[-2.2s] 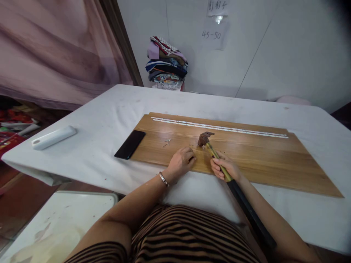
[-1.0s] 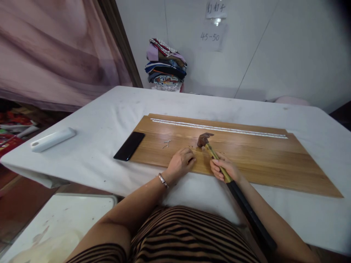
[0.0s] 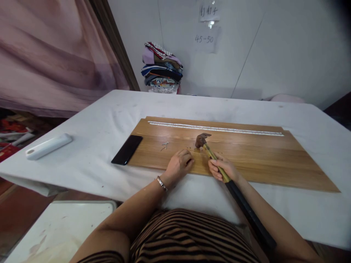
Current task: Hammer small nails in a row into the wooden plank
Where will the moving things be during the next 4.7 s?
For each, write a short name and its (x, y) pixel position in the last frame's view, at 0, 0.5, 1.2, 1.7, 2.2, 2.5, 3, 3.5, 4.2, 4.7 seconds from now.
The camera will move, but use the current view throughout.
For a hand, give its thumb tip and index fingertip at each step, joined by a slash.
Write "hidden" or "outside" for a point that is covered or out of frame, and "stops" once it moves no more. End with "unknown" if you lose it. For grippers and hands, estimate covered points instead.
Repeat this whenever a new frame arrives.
left hand: (193, 160)/(193, 163) (193, 160)/(193, 163) (163, 148)/(163, 151) (159, 150)/(161, 152) (157, 153)/(160, 153) (162, 157)/(166, 157) (172, 159)/(175, 162) (178, 156)/(182, 156) unknown

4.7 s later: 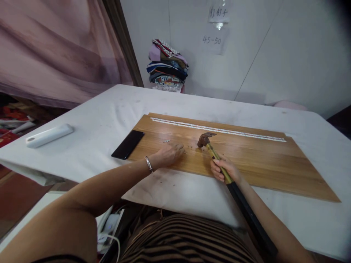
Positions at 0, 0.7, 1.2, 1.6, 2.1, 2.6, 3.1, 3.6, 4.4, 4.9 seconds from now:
right hand: (214, 161)/(211, 157) (214, 161)/(214, 160) (214, 161)/(215, 162) (214, 160)/(216, 164) (215, 161)/(211, 157) (214, 161)/(209, 155) (214, 161)/(211, 156) stops

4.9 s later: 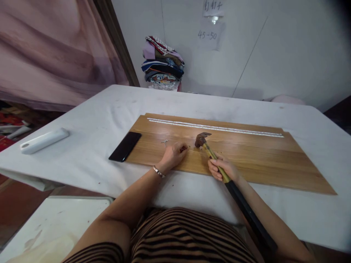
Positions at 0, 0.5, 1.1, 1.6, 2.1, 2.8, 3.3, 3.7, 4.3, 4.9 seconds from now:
small silver nail: (187, 148) (187, 149) (188, 150) (186, 150) (189, 148) (200, 146) stops
left hand: (185, 150)/(186, 151) (186, 151)/(187, 152) (186, 152)/(187, 154) (186, 151)/(186, 153) (187, 149)/(190, 151) (202, 148)/(203, 149) (202, 148)/(204, 149) (202, 149)/(204, 150) (201, 149)/(204, 150) (198, 150)/(201, 144)

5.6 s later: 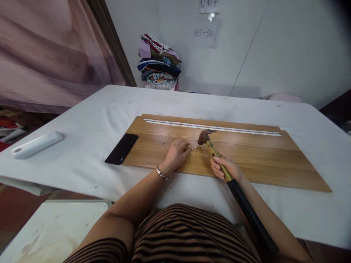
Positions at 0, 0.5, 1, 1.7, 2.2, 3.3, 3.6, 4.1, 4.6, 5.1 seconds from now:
claw hammer with yellow and black handle: (230, 180) (234, 182) (233, 181) (234, 183) (241, 184) (234, 186) stops
left hand: (188, 149)/(190, 147) (206, 169)/(205, 172) (206, 169)/(205, 170) (209, 171)/(202, 172) stops
right hand: (214, 158)/(213, 156) (217, 160)/(218, 159) (216, 159)/(219, 161) (215, 161)/(217, 161) (220, 161)/(223, 165) (216, 165)/(218, 164) stops

